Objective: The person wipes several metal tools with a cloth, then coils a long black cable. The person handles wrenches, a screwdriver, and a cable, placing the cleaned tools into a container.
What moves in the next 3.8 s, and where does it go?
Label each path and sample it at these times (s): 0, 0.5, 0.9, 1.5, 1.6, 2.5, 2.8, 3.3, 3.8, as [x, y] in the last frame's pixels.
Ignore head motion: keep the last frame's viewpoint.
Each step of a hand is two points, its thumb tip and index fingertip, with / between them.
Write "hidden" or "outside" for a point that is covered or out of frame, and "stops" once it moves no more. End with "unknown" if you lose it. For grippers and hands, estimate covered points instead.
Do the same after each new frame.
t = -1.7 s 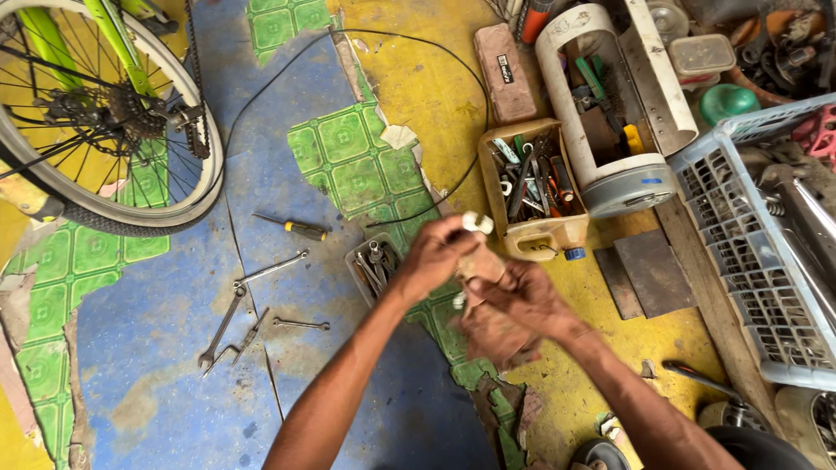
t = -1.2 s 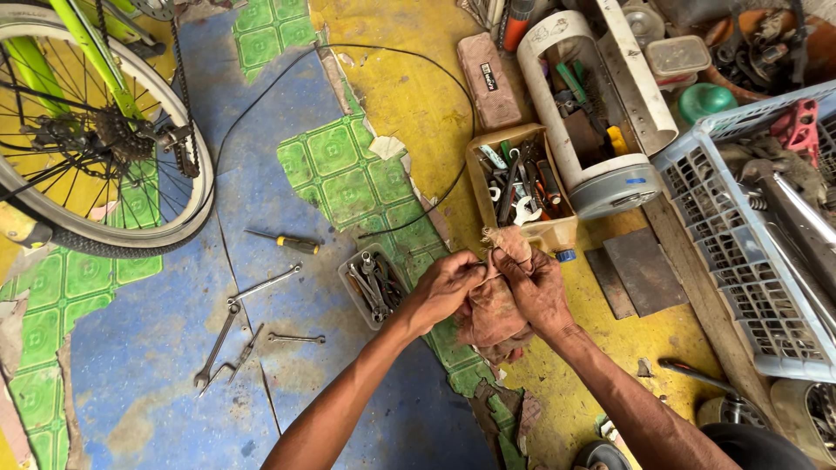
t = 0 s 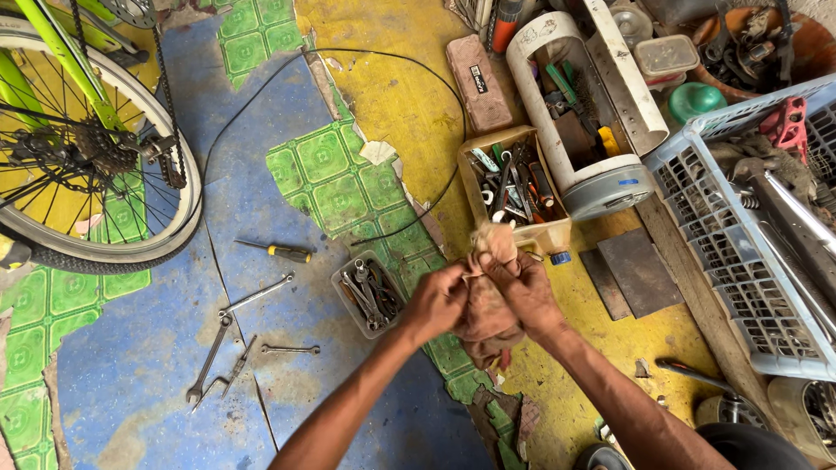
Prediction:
dirty reddish-brown cloth: [489, 307] [498, 359] [536, 347] [524, 351] [514, 359] [479, 359] [479, 361] [526, 286] [511, 313]
silver combination wrench: hidden hidden [507, 203] [362, 258] [362, 261] [362, 290] [362, 290] hidden hidden
long silver combination wrench: [256, 294] [256, 294] [256, 294] [256, 294] [256, 294] [289, 266] [300, 256] hidden hidden
left hand: [468, 284]/[482, 278] [447, 265]/[450, 270] [506, 232]/[506, 238] [403, 242]/[396, 237] [373, 247]/[368, 240] [280, 321]/[263, 298] [287, 267]/[281, 271] [489, 274]/[498, 271] [482, 258]/[483, 250]
right hand: [488, 264]/[483, 263] [454, 358]/[460, 358] [481, 408]/[482, 389] [495, 366]/[498, 345] [496, 373]/[502, 352] [460, 372]/[464, 344] [469, 365]/[457, 329] [527, 234]/[524, 224] [490, 263]/[492, 264]

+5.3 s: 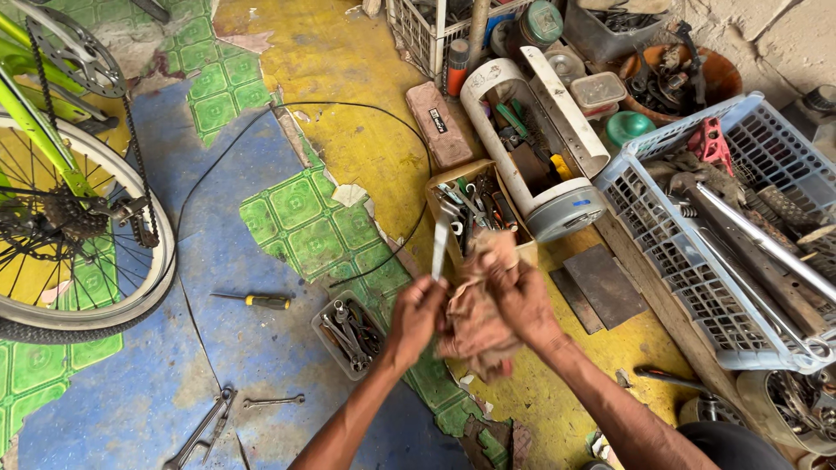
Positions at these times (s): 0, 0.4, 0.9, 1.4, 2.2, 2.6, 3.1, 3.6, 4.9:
dirty reddish-brown cloth: [478, 313] [492, 334] [489, 322] [506, 372] [507, 376] [494, 383] [473, 387] [449, 379] [486, 325]
long silver combination wrench: [440, 245] [446, 254] [453, 262] [458, 270] [468, 222] [463, 211] [463, 211] [463, 211] hidden
yellow and black screwdriver: [257, 300] [257, 300] [257, 300] [257, 300] [257, 300] [257, 300] [257, 300] [255, 298] [483, 252]
left hand: [442, 285]/[450, 298] [474, 323]/[492, 327] [461, 311]/[470, 316] [458, 293]/[460, 298] [473, 250]/[464, 246] [463, 261]/[460, 241] [265, 337]/[243, 324] [297, 301]/[278, 288] [455, 312]/[455, 284]
right hand: [484, 264]/[482, 274] [481, 272]/[502, 299] [496, 264]/[494, 288] [448, 411]/[467, 407] [474, 398]/[489, 391] [469, 403]/[474, 388] [454, 360]/[474, 339] [457, 364]/[452, 353] [508, 260]/[490, 284]

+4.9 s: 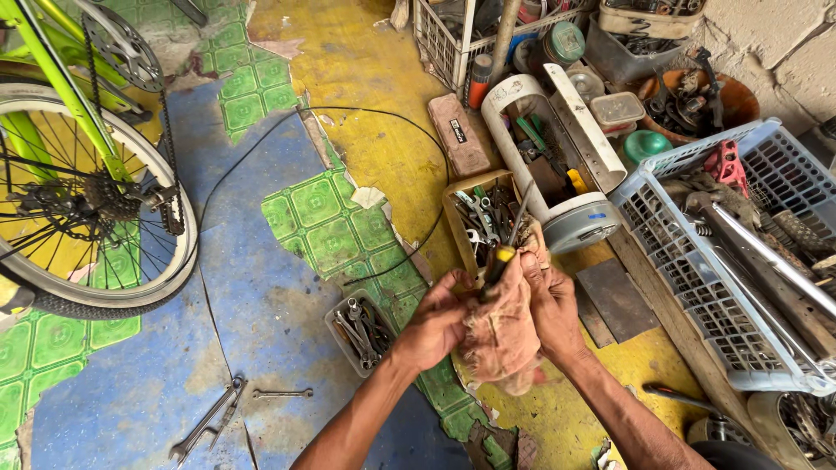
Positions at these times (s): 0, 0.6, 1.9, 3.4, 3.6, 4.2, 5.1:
dirty reddish-brown cloth: [504, 326] [513, 340] [499, 334] [509, 342] [485, 353] [480, 395] [541, 368]
yellow and black screwdriver: [504, 256] [505, 260] hidden [477, 333] [457, 305] [452, 280] [478, 243]
left hand: [475, 311]/[476, 284] [503, 326]/[494, 310] [475, 283]/[480, 280] [484, 294]/[497, 299] [452, 286]/[462, 290] [459, 286]/[454, 267] [477, 256]/[472, 249]
right hand: [529, 264]/[510, 286] [521, 276]/[519, 286] [504, 287]/[516, 303] [502, 287]/[490, 283] [485, 311]/[481, 295] [470, 342]/[471, 343] [484, 402]/[490, 375]

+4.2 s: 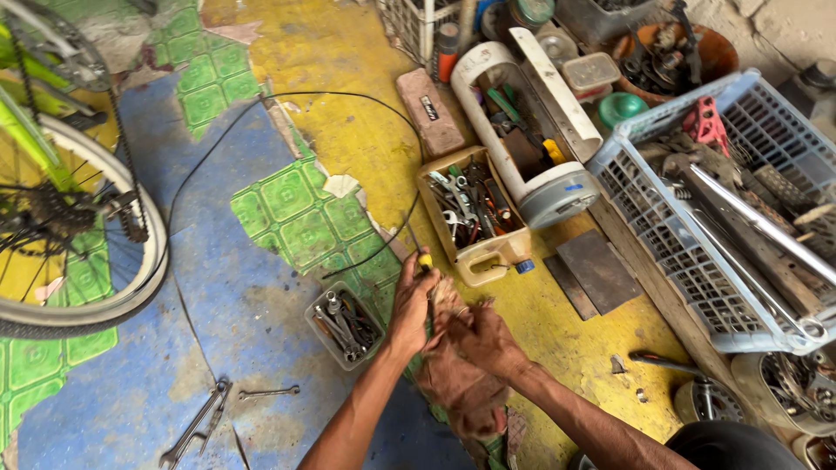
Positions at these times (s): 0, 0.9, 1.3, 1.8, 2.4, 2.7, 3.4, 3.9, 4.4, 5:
dirty reddish-brown cloth: [462, 379] [520, 348] [509, 351] [511, 346] [507, 343] [513, 343] [506, 346] [483, 344] [441, 385] [402, 356]
yellow and black screwdriver: [425, 265] [456, 223] [458, 218] [463, 221] [464, 229] stops
flat dark metal tool: [216, 416] [216, 416] [216, 416] [216, 416] [216, 416] [216, 416] [216, 416] [216, 416] [220, 420] [311, 346]
left hand: [433, 270]/[428, 251] [456, 236]/[450, 230] [447, 244]/[445, 218] [448, 235]/[442, 224] [447, 232]/[442, 220] [456, 244]/[453, 239] [456, 239]/[448, 213] [346, 336]/[337, 307] [210, 449]/[192, 430] [360, 348]/[364, 341]
right hand: [449, 327]/[452, 326] [462, 388]/[468, 359] [472, 392]/[465, 375] [457, 374]/[466, 375] [456, 371]/[465, 366] [463, 376]/[468, 357] [457, 386]/[464, 366] [472, 342]/[474, 303] [430, 363]/[421, 343] [400, 318]/[405, 315]

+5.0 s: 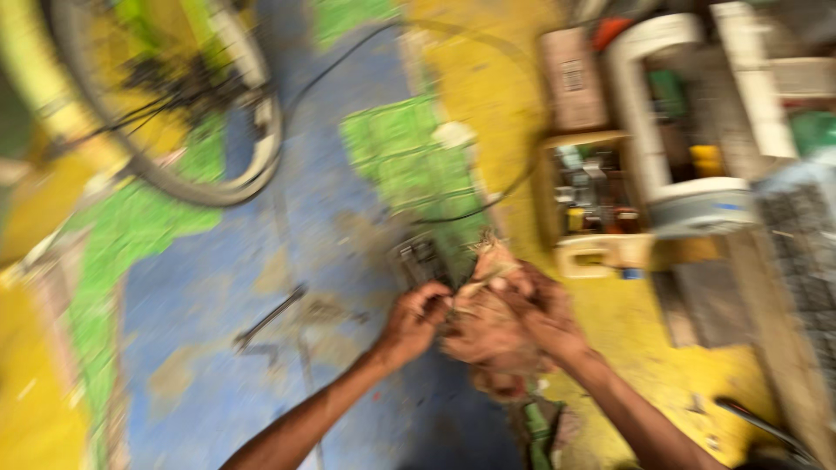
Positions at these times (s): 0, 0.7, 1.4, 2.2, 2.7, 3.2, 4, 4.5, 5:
dirty reddish-brown cloth: [494, 326] [564, 312] [544, 331] [563, 349] [550, 353] [545, 352] [551, 315] [602, 304] [555, 342]
flat dark metal tool: [383, 286] [543, 226] [474, 245] [408, 262] hidden hidden hidden hidden hidden
small silver wrench: [337, 311] [337, 311] [337, 311] [337, 311] [337, 311] [339, 314] [550, 213] [545, 224] [539, 236]
left hand: [445, 303]/[450, 299] [546, 267]/[553, 260] [533, 258]/[536, 254] [430, 257]/[422, 255] [416, 270]/[404, 276] [369, 308]/[361, 323] [525, 262]/[526, 260] [561, 300]/[574, 308] [540, 252]/[541, 249]
right hand: [503, 289]/[507, 287] [584, 265]/[579, 259] [551, 288]/[546, 284] [546, 306]/[556, 299] [532, 313]/[542, 300] [530, 312]/[545, 307] [570, 259]/[567, 255] [612, 236]/[604, 247] [538, 282]/[554, 293]

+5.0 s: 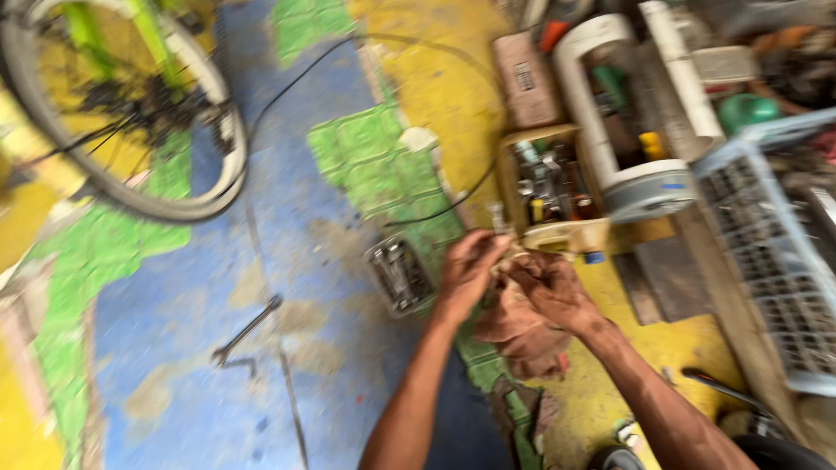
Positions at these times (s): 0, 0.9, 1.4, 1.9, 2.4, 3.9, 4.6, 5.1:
dirty reddish-brown cloth: [522, 324] [522, 339] [526, 344] [520, 348] [517, 356] [516, 360] [520, 364] [513, 353]
small silver wrench: [499, 225] [390, 262] [408, 256] [419, 256] [428, 261] [420, 273] hidden hidden
left hand: [500, 239]/[501, 237] [394, 254]/[390, 249] [417, 258]/[414, 256] [424, 263]/[419, 263] [432, 268]/[419, 272] [417, 266]/[397, 262] [414, 262]/[392, 240] [368, 266]/[350, 257]
right hand: [503, 268]/[518, 278] [498, 294]/[504, 295] [498, 304]/[507, 305] [489, 307]/[508, 310] [484, 313]/[498, 314] [481, 321]/[497, 322] [484, 323]/[493, 322] [475, 317]/[488, 311]

